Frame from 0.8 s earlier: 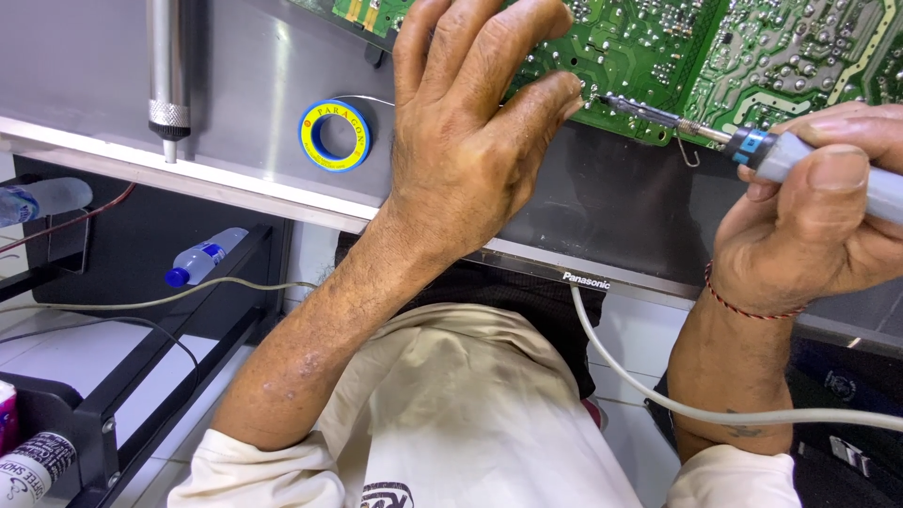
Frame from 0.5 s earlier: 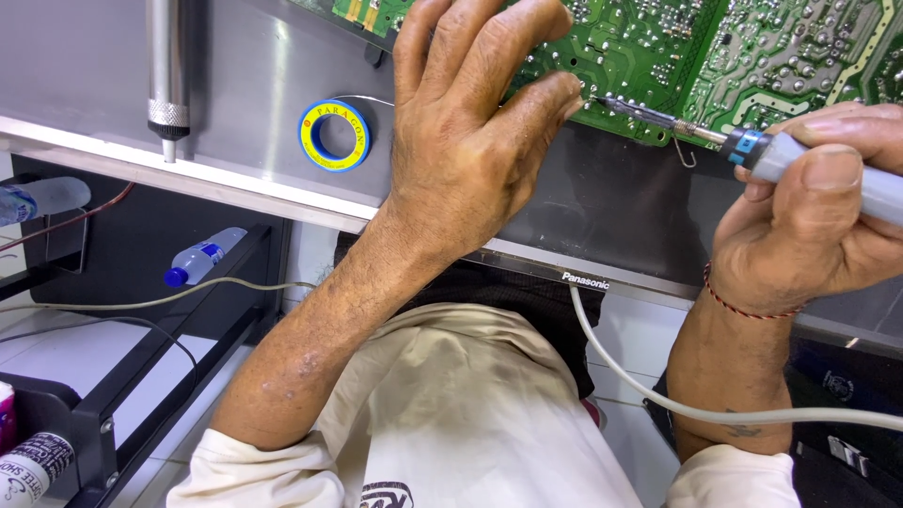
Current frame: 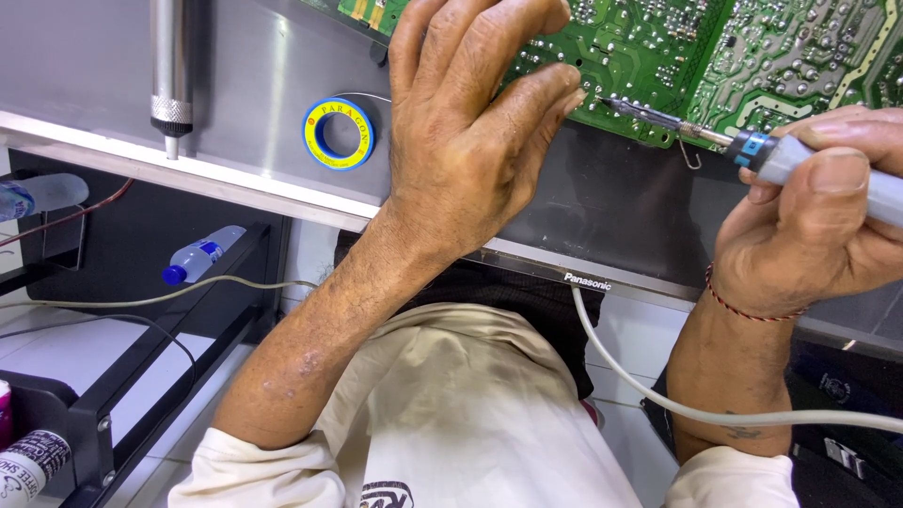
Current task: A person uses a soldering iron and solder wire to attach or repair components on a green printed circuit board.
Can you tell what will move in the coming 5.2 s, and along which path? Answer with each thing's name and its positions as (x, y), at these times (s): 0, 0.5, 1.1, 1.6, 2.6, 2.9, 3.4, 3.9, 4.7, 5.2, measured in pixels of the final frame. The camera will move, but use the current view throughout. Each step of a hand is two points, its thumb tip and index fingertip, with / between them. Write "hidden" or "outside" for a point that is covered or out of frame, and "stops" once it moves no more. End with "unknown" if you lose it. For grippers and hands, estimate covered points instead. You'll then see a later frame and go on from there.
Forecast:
left hand: (577, 74)/(562, 79) (572, 75)/(561, 80) (569, 73)/(559, 78) (560, 69)/(553, 85) (573, 74)/(559, 86) (574, 69)/(563, 84) (573, 66)/(562, 80) (572, 78)/(554, 55) (530, 43)/(538, 51) (535, 54)/(536, 63)

